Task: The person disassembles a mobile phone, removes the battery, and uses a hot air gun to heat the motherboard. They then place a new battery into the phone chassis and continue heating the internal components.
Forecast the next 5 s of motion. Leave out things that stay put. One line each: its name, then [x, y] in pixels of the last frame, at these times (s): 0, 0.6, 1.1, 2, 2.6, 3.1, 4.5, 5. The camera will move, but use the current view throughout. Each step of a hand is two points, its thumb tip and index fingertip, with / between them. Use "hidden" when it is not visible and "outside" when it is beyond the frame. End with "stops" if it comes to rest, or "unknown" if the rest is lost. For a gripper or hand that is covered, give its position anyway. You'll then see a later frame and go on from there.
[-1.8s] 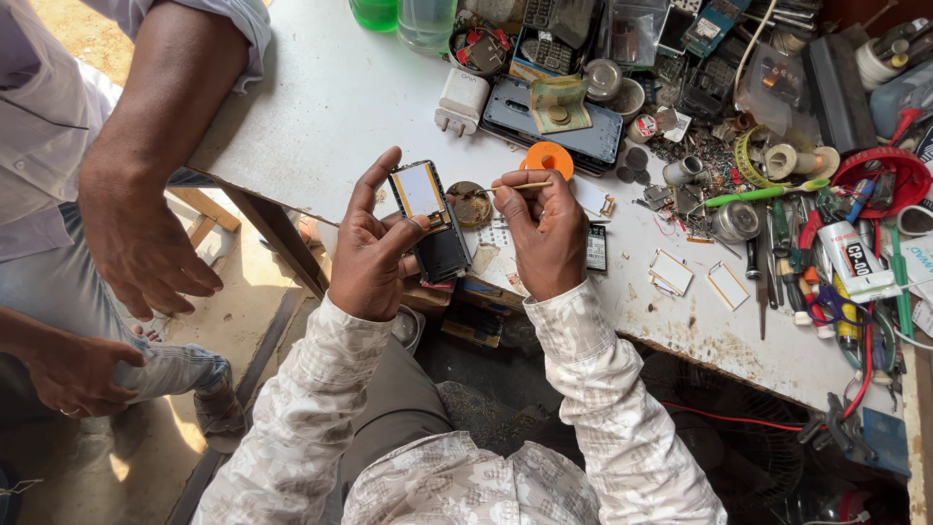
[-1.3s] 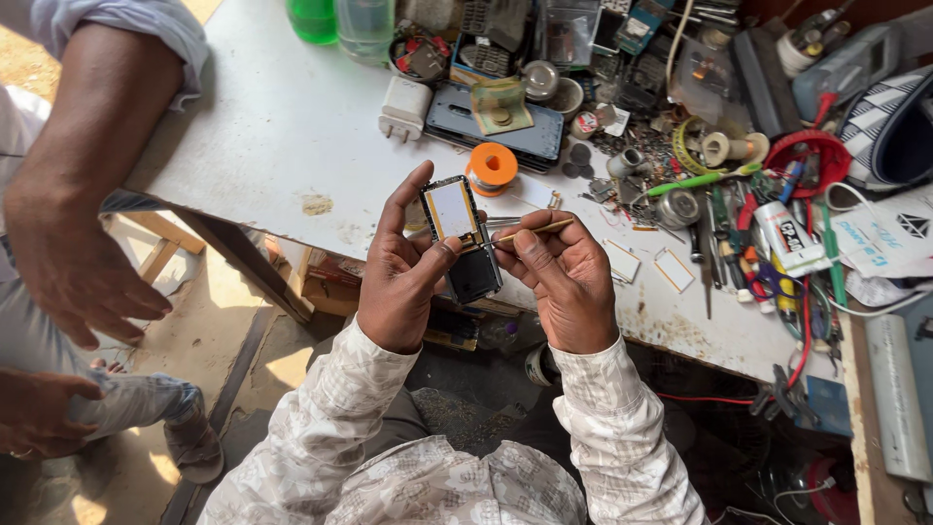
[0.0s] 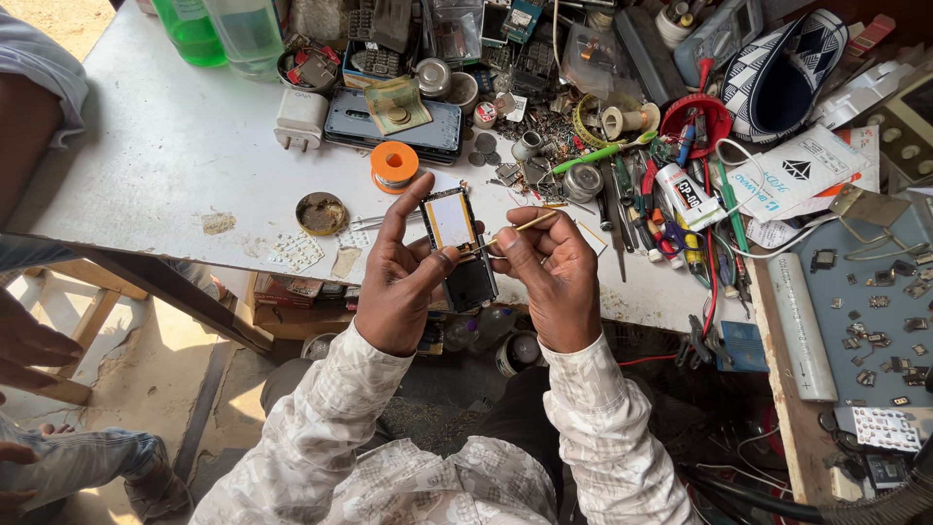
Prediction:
opened black phone with white display panel: [458, 248] [456, 248] [467, 261] [486, 274] [493, 278] [488, 287] [487, 292] [485, 272]
thin wooden stick: [520, 227] [543, 227] [584, 229] [562, 250] [562, 250] [562, 250] hidden hidden
left hand: [455, 253]/[425, 178] [452, 253]/[423, 182] [462, 265]/[434, 196] [480, 274]/[452, 213] [487, 281]/[466, 219] [484, 289]/[465, 228] [483, 299]/[474, 227] [480, 280]/[476, 204]
right hand: [511, 235]/[513, 219] [534, 229]/[538, 218] [569, 228]/[580, 223] [544, 351]/[554, 281] [504, 396]/[497, 341] [502, 417]/[468, 370] [503, 296]/[515, 225] [497, 274]/[505, 220]

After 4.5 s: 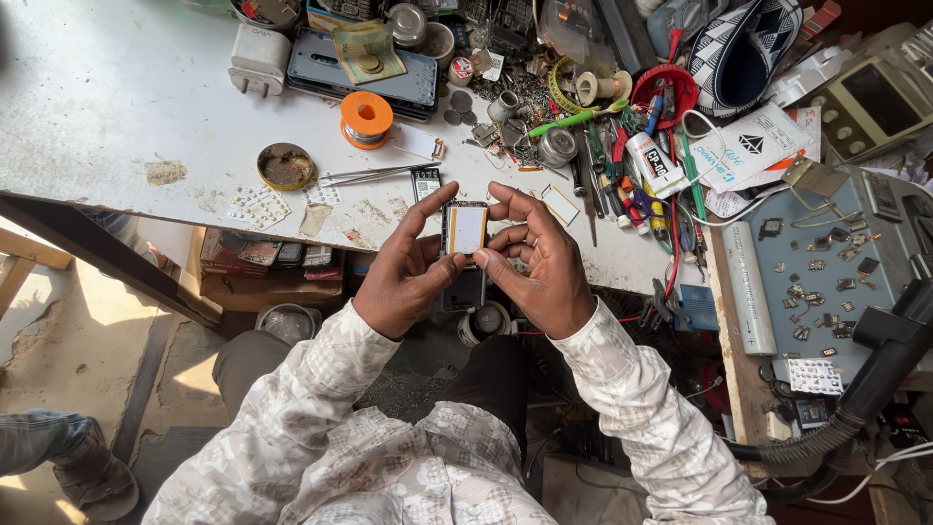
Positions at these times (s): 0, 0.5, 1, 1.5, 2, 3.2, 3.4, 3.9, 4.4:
opened black phone with white display panel: [465, 254] [463, 234] [487, 198] stops
left hand: [461, 260]/[452, 187] [457, 242]/[454, 163] [481, 205]/[485, 120] stops
right hand: [481, 258]/[495, 186] [475, 236]/[485, 180] [503, 203]/[519, 147] stops

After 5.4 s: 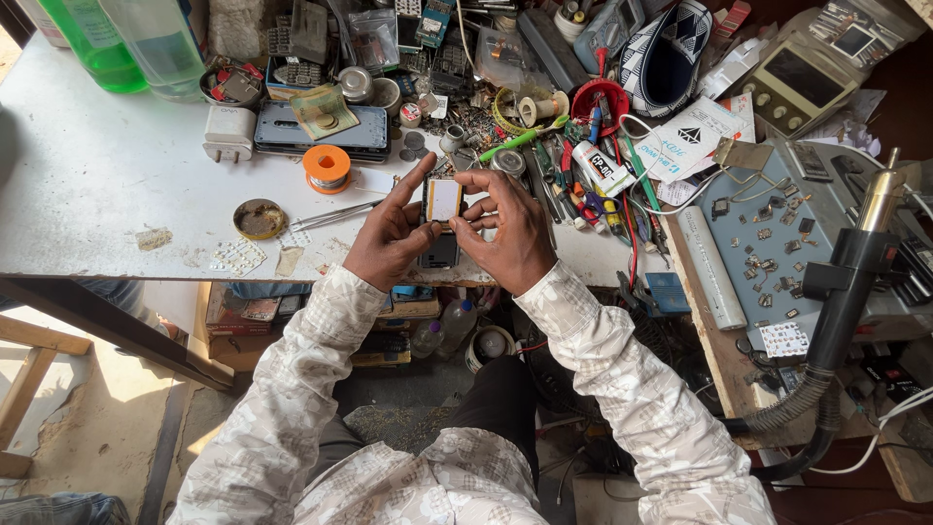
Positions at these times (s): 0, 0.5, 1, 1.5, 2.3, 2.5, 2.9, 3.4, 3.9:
opened black phone with white display panel: [442, 220] [441, 221] [441, 221] [441, 221] [441, 222] [441, 221] [441, 223] [453, 250] [473, 343]
left hand: [437, 232]/[429, 155] [435, 232]/[428, 154] [432, 232]/[427, 155] [432, 232]/[427, 157] [432, 231]/[429, 155] [432, 231]/[428, 156] [431, 235]/[431, 159] [442, 262]/[444, 185] [462, 357]/[465, 288]
right hand: [454, 224]/[462, 177] [456, 225]/[461, 176] [453, 225]/[461, 173] [455, 223]/[469, 161] [454, 224]/[471, 159] [455, 223]/[471, 158] [457, 226]/[473, 159] [469, 256]/[486, 188] [486, 353]/[506, 295]

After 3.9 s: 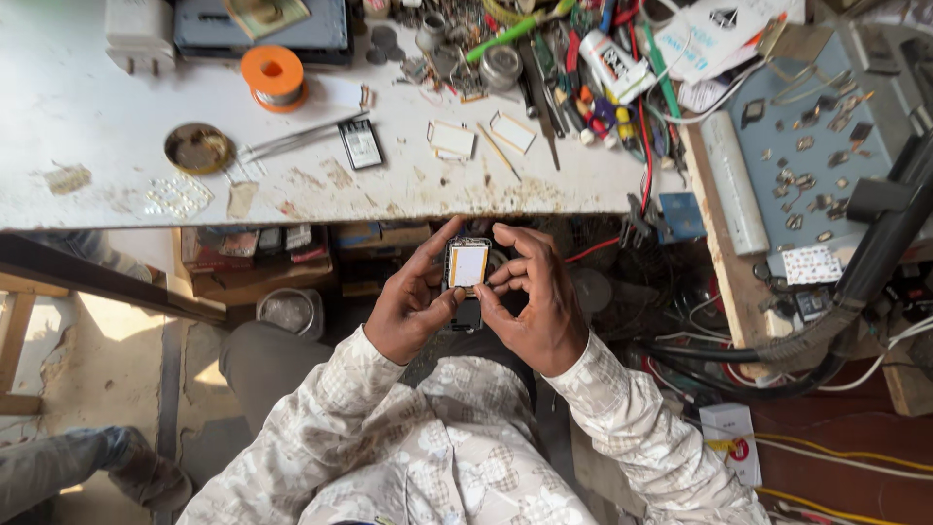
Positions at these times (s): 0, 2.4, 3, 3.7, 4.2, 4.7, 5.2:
opened black phone with white display panel: [466, 281] hidden [423, 146] stops
yellow soldering iron: hidden outside [750, 315] [521, 246] stops
left hand: [455, 297]/[455, 220] [460, 218]/[442, 152] [410, 166]/[385, 79] [414, 163]/[395, 63] [417, 159]/[396, 62] [414, 167]/[398, 64] [416, 167]/[397, 62]
right hand: [481, 291]/[502, 228] outside [751, 331]/[791, 320] [503, 256]/[534, 240] stops

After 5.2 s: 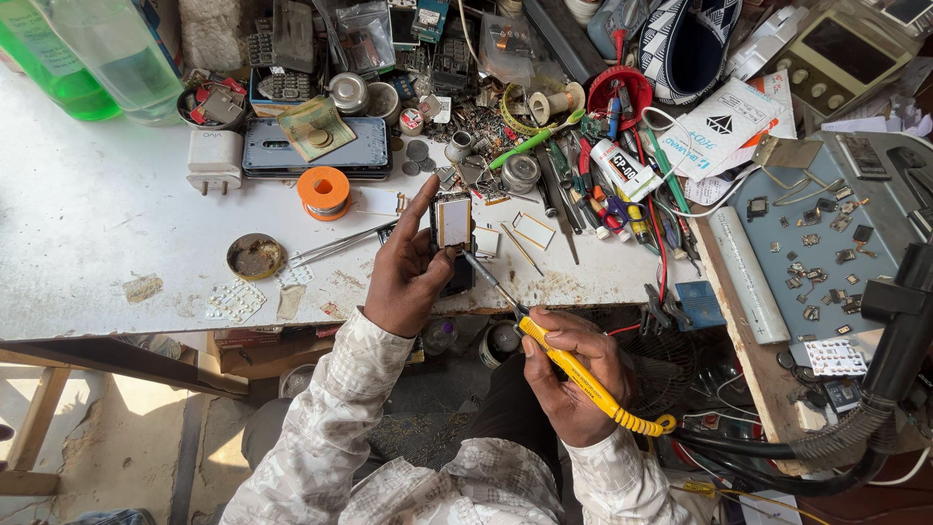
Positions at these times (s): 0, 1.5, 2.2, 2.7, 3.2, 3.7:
left hand: [446, 265]/[430, 177] [445, 260]/[426, 177] [448, 256]/[425, 177] [445, 258]/[425, 177] [443, 255]/[426, 176] [437, 240]/[426, 178]

